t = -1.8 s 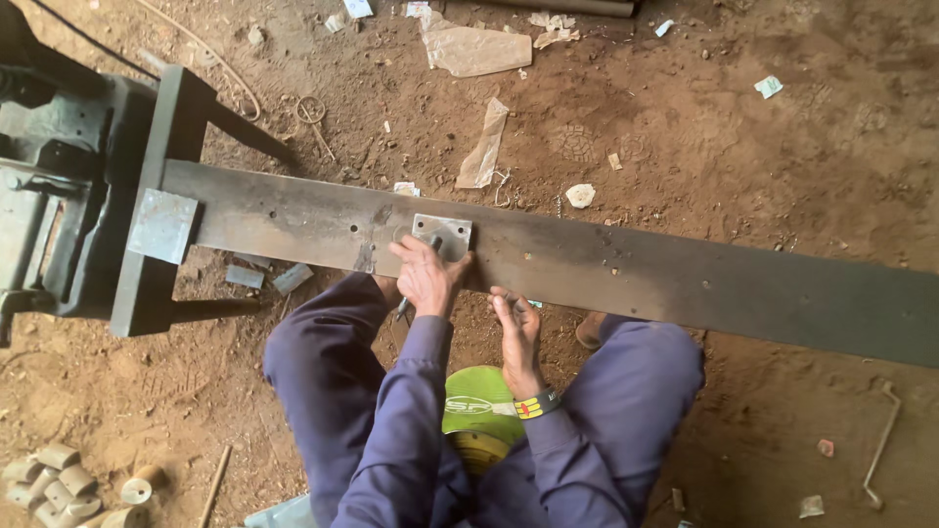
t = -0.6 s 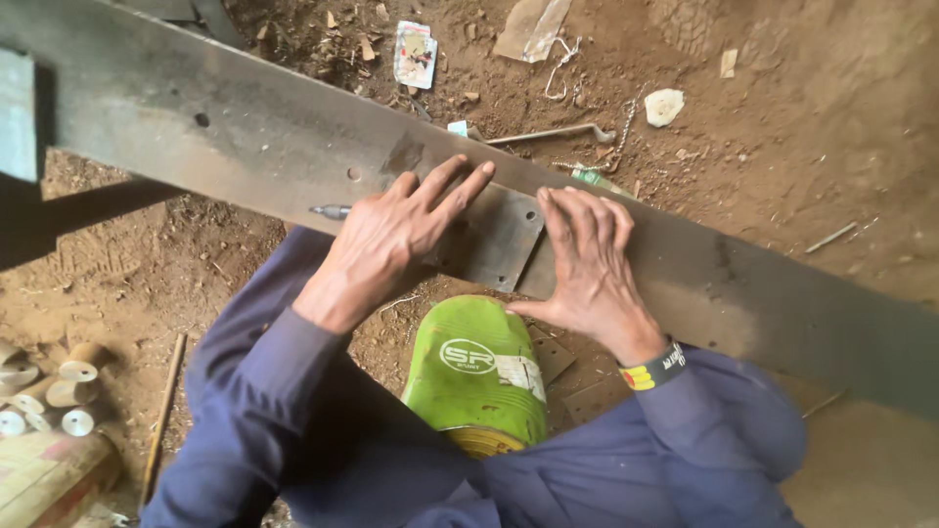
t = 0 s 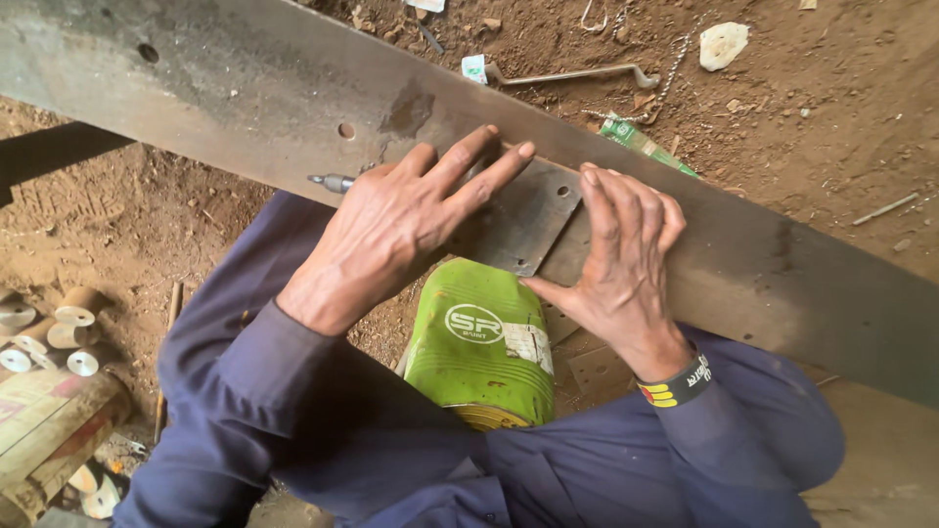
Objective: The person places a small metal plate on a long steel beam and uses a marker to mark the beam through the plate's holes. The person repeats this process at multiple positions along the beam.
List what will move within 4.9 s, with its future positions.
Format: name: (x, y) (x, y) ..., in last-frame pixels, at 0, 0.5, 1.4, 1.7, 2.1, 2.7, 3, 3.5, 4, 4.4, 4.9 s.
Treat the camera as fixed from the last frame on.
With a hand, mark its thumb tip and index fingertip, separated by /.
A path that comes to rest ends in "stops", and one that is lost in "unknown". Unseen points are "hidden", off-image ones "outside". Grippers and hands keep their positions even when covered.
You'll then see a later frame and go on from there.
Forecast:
small square metal plate with holes: (514, 213) (514, 213) (514, 215) (513, 214) (514, 215) (513, 215) (519, 217) (527, 227) stops
black marker pen: (387, 191) (388, 190) (395, 189) (400, 186) (394, 190) (395, 188) (410, 198) (415, 209) (407, 212) stops
left hand: (460, 217)/(522, 141) (447, 215)/(523, 138) (449, 218)/(518, 130) (458, 223)/(520, 133) (450, 211)/(523, 133) (457, 214)/(526, 133) (459, 231)/(530, 149) (470, 214)/(536, 162) (472, 224)/(536, 163) (477, 232)/(538, 165) (480, 227)/(547, 166)
right hand: (523, 284)/(589, 174) (519, 284)/(590, 173) (522, 281)/(587, 173) (518, 275)/(588, 172) (520, 282)/(585, 172) (521, 280)/(583, 173) (543, 277)/(578, 179) (551, 288)/(587, 191) (551, 289)/(595, 193) (553, 291)/(595, 196) (549, 291)/(600, 202)

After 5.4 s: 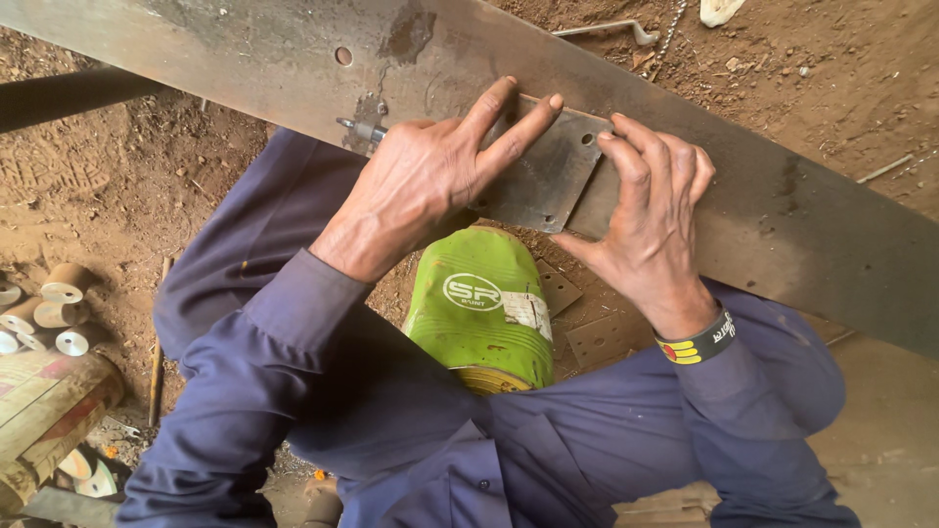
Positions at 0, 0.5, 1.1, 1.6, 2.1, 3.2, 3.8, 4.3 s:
small square metal plate with holes: (538, 164) (539, 163) (538, 166) (526, 204) (519, 241) (541, 167) (544, 139) (539, 158)
black marker pen: (414, 147) (408, 149) (455, 188) (441, 234) (433, 252) (465, 163) (464, 127) (428, 176)
left hand: (477, 171)/(551, 91) (474, 163)/(549, 84) (457, 208)/(471, 117) (460, 207)/(471, 160) (453, 222)/(472, 174) (458, 182)/(481, 113) (479, 138)/(489, 101) (474, 178)/(476, 169)
right hand: (554, 238)/(606, 138) (556, 252)/(612, 126) (577, 232)/(605, 160) (570, 276)/(589, 218) (585, 292)/(576, 270) (592, 207)/(606, 155) (569, 219)/(595, 179) (562, 207)/(576, 196)

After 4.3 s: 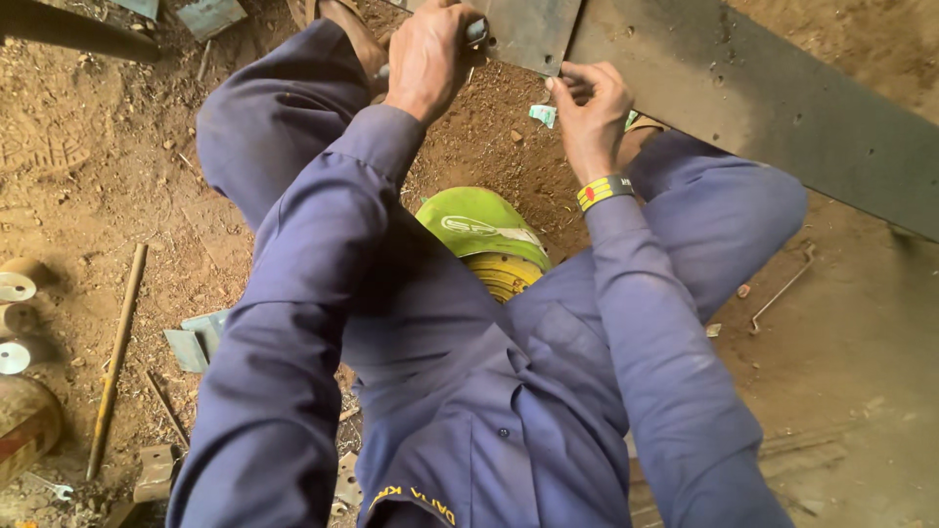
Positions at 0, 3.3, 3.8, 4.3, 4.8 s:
black marker pen: (437, 48) hidden outside stops
right hand: (552, 81)/(563, 67) (552, 87)/outside stops

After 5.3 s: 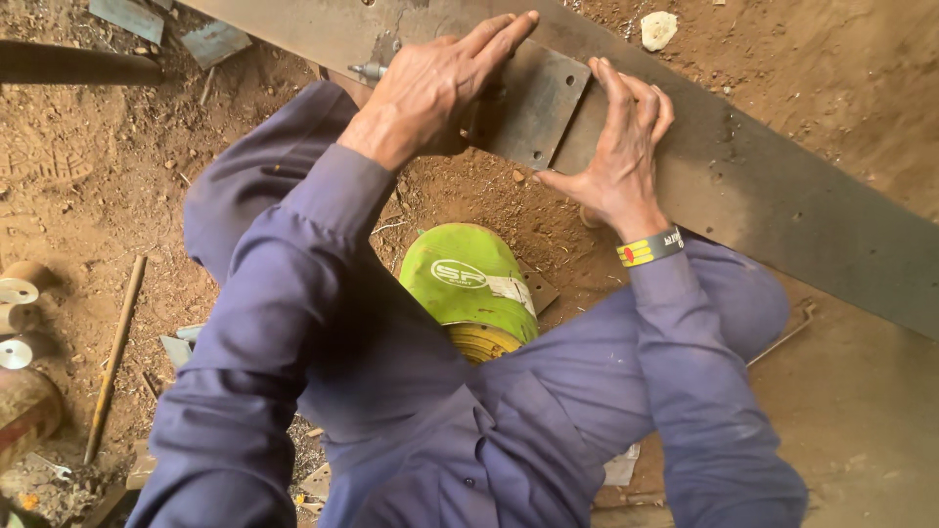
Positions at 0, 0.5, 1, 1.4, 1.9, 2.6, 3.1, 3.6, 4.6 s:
black marker pen: (424, 81) (426, 91) (414, 99) (375, 137) (392, 112) (423, 69) hidden hidden (424, 191)
left hand: (457, 121)/(521, 6) (460, 131)/(525, 13) (438, 135)/(488, 64) (439, 167)/(455, 131) (367, 260)/(366, 257) (454, 94)/outside unknown
right hand: (540, 176)/(599, 63) (539, 186)/(601, 58) (539, 197)/(594, 100) (579, 237)/(600, 198) (604, 253)/(605, 239) (545, 204)/(642, 72) (583, 158)/(690, 96) (575, 224)/(627, 196) (546, 222)/(586, 179)

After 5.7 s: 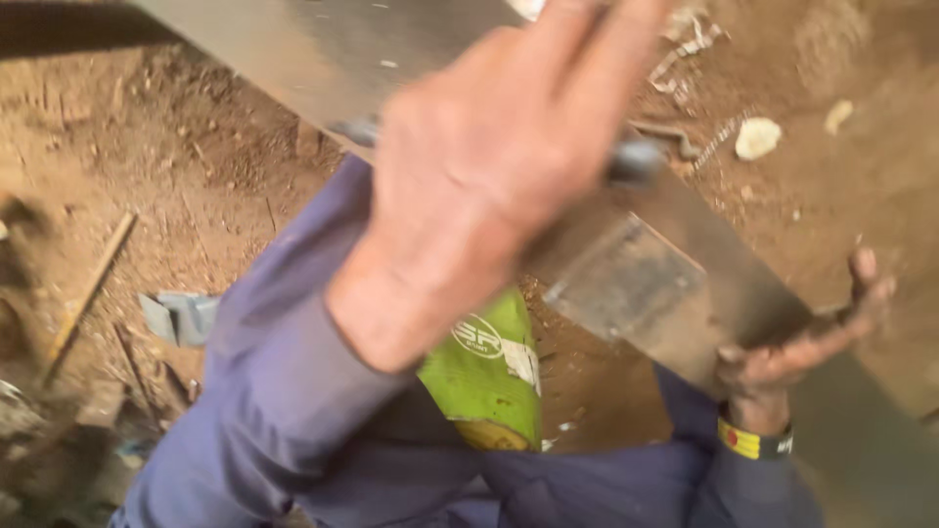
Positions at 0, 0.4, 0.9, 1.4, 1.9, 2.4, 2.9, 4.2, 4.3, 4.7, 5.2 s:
black marker pen: (496, 147) (460, 151) (514, 124) (561, 88) (672, 158) (654, 171) (632, 196) (620, 296) (617, 300) (640, 318) (646, 295)
left hand: (570, 107)/outside (526, 102)/(532, 17) (542, 93)/(583, 52) (575, 92)/(620, 45) (655, 180)/(735, 111) (638, 158)/(621, 132) (656, 234)/(653, 195) (630, 293)/(654, 288) (627, 291)/(654, 286) (637, 303)/(658, 291) (651, 281)/(668, 279)
right hand: (723, 345)/(876, 284) (760, 351)/(874, 280) (787, 348)/(902, 290) (863, 395)/outside (684, 373)/(747, 301) (616, 309)/(642, 279) (604, 313)/(629, 271) (608, 315)/(628, 275) (609, 314)/(628, 276) (614, 311)/(626, 282) (611, 314)/(626, 285)

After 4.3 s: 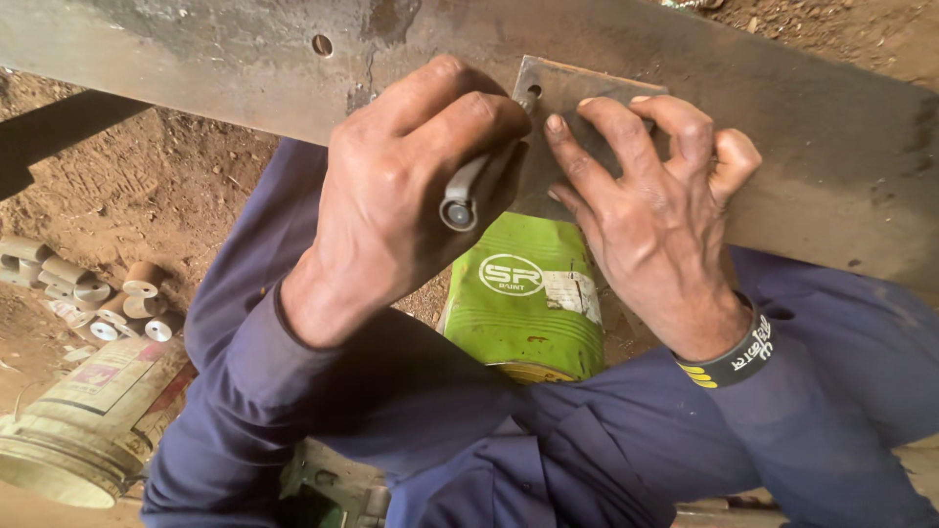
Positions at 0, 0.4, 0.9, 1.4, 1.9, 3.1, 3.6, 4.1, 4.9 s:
black marker pen: (484, 166) (531, 179) (519, 146) (550, 140) (558, 167) (392, 158) (368, 93) (558, 169) (602, 185)
left hand: (509, 152)/(511, 129) (529, 162)/(529, 133) (530, 127)/(523, 113) (538, 143)/(538, 112) (543, 147)/(538, 135) (467, 88)/(387, 96) (438, 22)/(372, 27) (590, 178)/(586, 137) (618, 173)/(635, 141)
right hand: (566, 193)/(562, 137) (571, 188)/(567, 146) (567, 192)/(566, 150) (574, 189)/(566, 163) (580, 198)/(567, 158) (565, 195)/(557, 133) (549, 216)/(553, 150) (523, 237)/(549, 205) (535, 233)/(539, 203)

